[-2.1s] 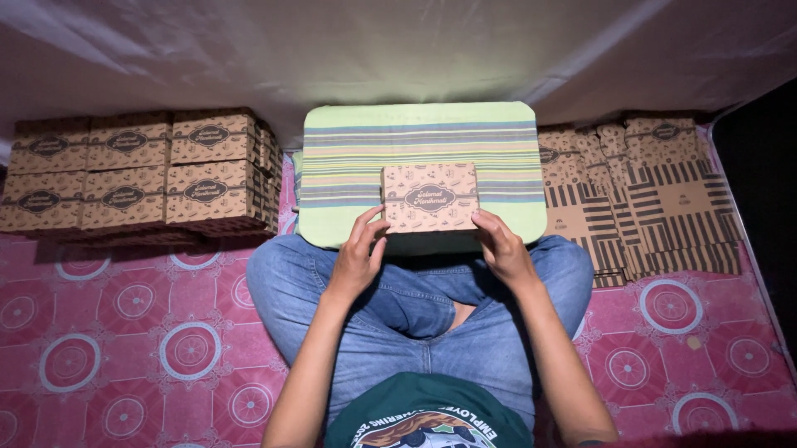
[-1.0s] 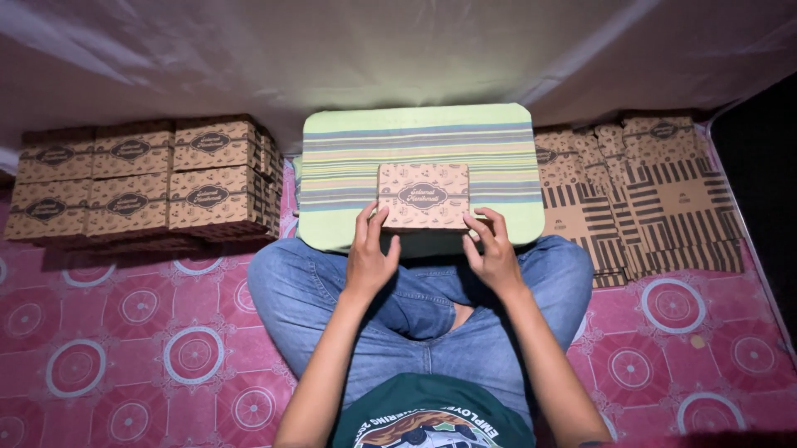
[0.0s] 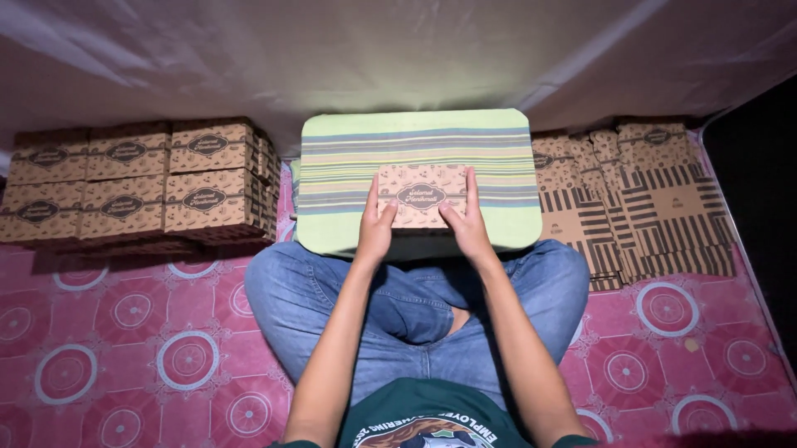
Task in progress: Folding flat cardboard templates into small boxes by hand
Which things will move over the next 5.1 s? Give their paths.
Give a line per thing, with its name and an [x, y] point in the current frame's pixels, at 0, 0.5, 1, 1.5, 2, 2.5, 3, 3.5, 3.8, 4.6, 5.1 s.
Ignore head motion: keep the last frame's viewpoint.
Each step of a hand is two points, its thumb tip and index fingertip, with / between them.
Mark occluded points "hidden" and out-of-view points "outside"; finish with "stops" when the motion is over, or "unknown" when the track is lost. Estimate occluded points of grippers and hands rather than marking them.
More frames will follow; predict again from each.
printed brown cardboard box: [422, 197] [424, 202] [430, 199] [398, 199] [307, 194] [56, 171] [33, 156] [41, 143] [50, 149] stops
left hand: [396, 204]/[375, 176] [395, 207]/[379, 177] [412, 220]/[381, 202] [399, 222]/[367, 209] [310, 223]/[287, 221] [57, 198]/[69, 212] [11, 174]/[24, 180] [28, 168]/[31, 169] [227, 154]/[197, 142] [380, 190]/[373, 167] [377, 193]/[371, 171]
right hand: [442, 204]/[468, 167] [457, 204]/[476, 174] [465, 210]/[489, 183] [437, 217]/[456, 190] [427, 216]/[431, 193] [453, 207]/[450, 194] [457, 208]/[453, 201] [467, 222]/[462, 214] [477, 214]/[472, 207] [553, 197]/[579, 187] [558, 201]/[581, 189]

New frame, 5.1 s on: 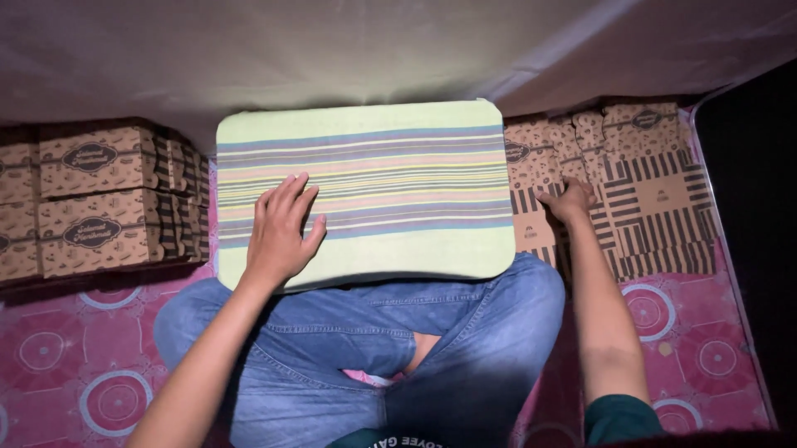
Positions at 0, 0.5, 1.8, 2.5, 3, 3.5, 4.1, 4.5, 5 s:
die-cut cardboard box template: [538, 205] [540, 207] [549, 188] [591, 219] [498, 200] [373, 217] [402, 209] [403, 214] [368, 216]
left hand: [323, 218]/[315, 189] [322, 219]/[315, 191] [322, 221]/[315, 191] [326, 227]/[321, 198] [285, 193]/[315, 183] [244, 208]/[255, 181] [434, 235]/[391, 186] [390, 266]/[371, 199] [285, 257]/[228, 250]
right hand: [539, 196]/[564, 181] [542, 198]/[570, 181] [587, 192]/[593, 189] [674, 198]/[678, 201] [426, 292]/[417, 289] [447, 263]/[448, 261] [447, 265]/[456, 242] [446, 269]/[456, 245] [456, 257]/[486, 235]

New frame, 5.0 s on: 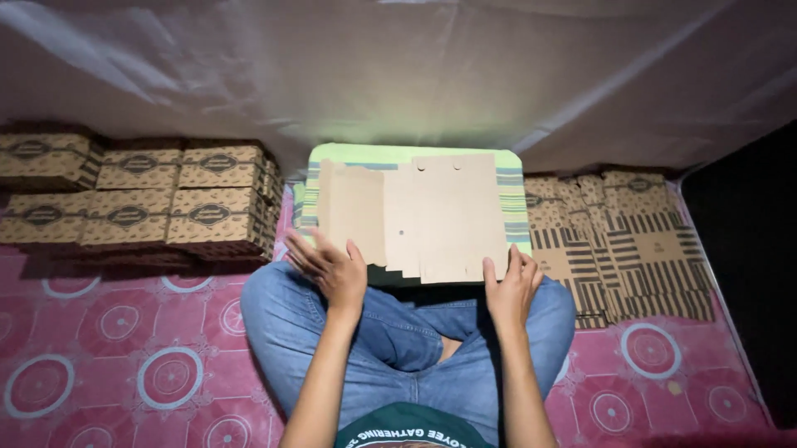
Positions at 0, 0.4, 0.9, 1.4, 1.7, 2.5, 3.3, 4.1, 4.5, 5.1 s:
die-cut cardboard box template: [417, 219] [410, 221] [402, 222] [401, 222] [404, 222] [400, 218] [372, 214] [382, 215] [426, 226] [443, 223]
left hand: [351, 242]/[318, 223] [452, 266]/[436, 226] [437, 234]/[431, 205] [410, 219]/[396, 191] [406, 215]/[392, 188] [404, 212]/[390, 187] [381, 219]/[373, 190] [384, 218]/[373, 194] [409, 295]/[413, 232] [385, 257]/[378, 245]
right hand: [483, 262]/[509, 246] [476, 264]/[496, 244] [444, 246]/[460, 220] [432, 218]/[458, 184] [474, 221]/[474, 193] [458, 198]/[452, 189] [386, 203]/[404, 178] [377, 297]/[406, 234] [475, 268]/[475, 266] [458, 276]/[479, 267]

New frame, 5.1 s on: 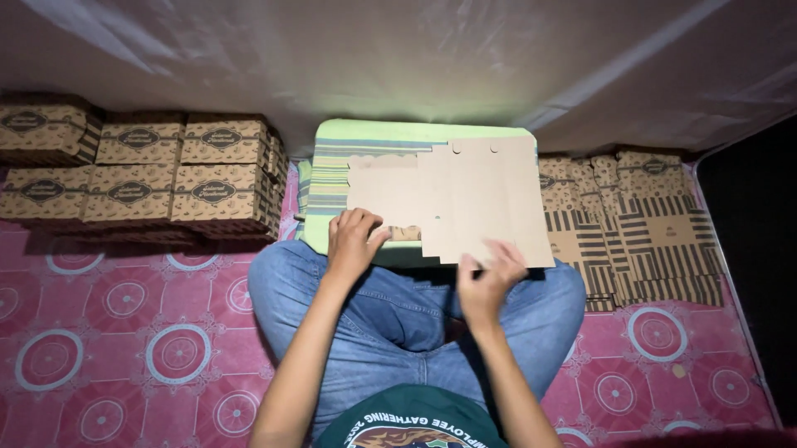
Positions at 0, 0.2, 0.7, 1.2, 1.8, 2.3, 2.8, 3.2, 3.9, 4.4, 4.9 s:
left hand: [389, 237]/[381, 224] [400, 243]/[386, 222] [362, 244]/[354, 217] [360, 232]/[354, 220] [363, 235]/[352, 221] stops
right hand: [463, 256]/[485, 246] [413, 241]/[420, 223] [417, 238]/[423, 211] [419, 245]/[423, 217] [434, 235]/[440, 207] [444, 240]/[449, 202] [475, 288]/[474, 225] [488, 231]/[493, 199] [492, 236]/[504, 190] [529, 275]/[530, 216] [525, 235]/[541, 201]

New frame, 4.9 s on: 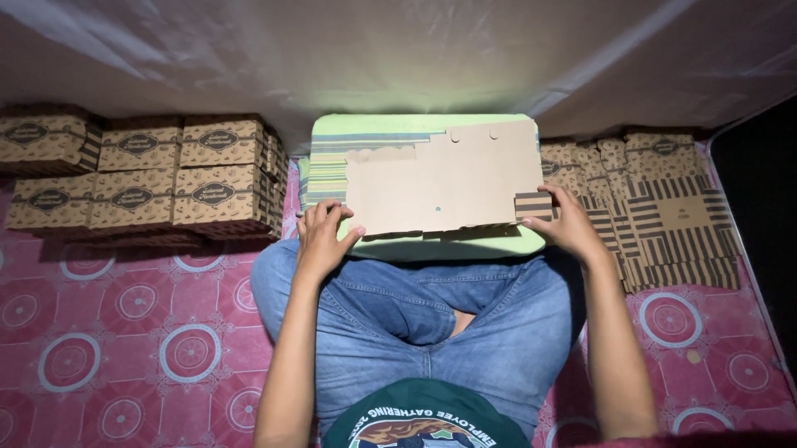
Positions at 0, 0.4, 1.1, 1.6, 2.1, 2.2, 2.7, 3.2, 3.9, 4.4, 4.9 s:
die-cut cardboard box template: [446, 183] [444, 188] [404, 214] [423, 268] [434, 212] [457, 191] [454, 181] [442, 185] [445, 186] [444, 177] [445, 176]
left hand: [365, 231]/[351, 217] [336, 233]/[336, 229] [403, 283]/[364, 253] [359, 300]/[370, 249] [352, 194]/[336, 162] [344, 180]/[329, 152] [373, 234]/[378, 221] [381, 227]/[367, 211] [371, 230]/[356, 211] [387, 230]/[371, 224] [411, 223]/[383, 193]
right hand: [524, 225]/[539, 190] [531, 237]/[542, 227] [405, 318]/[404, 311] [462, 257]/[481, 252] [487, 224]/[492, 219] [488, 213]/[495, 209] [477, 224]/[479, 221] [466, 233]/[481, 251] [457, 261]/[447, 218] [436, 220]/[450, 200] [441, 227]/[451, 203]

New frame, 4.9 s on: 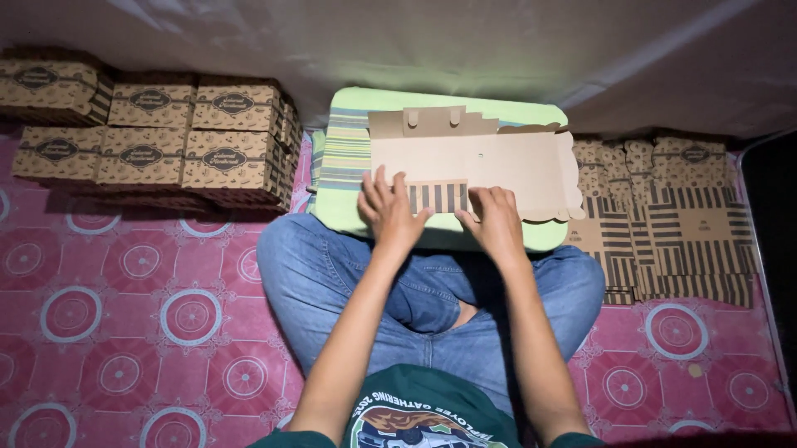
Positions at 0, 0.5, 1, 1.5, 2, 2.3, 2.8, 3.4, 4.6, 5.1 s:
die-cut cardboard box template: [470, 165] [472, 166] [475, 166] [474, 166] [472, 168] [471, 168] [472, 168] [473, 168] [458, 171] [456, 194]
left hand: [430, 211]/[404, 177] [465, 213]/[437, 164] [469, 213]/[435, 163] [465, 214]/[435, 166] [464, 213]/[434, 166] [465, 214]/[434, 167] [465, 214]/[434, 167] [455, 217]/[446, 188] [408, 232]/[391, 221] [411, 232]/[410, 222]
right hand: [460, 218]/[472, 194] [488, 217]/[493, 188] [487, 217]/[503, 170] [518, 234]/[526, 195] [510, 214]/[523, 181] [533, 213]/[552, 170] [557, 212]/[578, 173] [578, 200]/[572, 194] [532, 89]/[520, 65] [497, 177]/[496, 152]

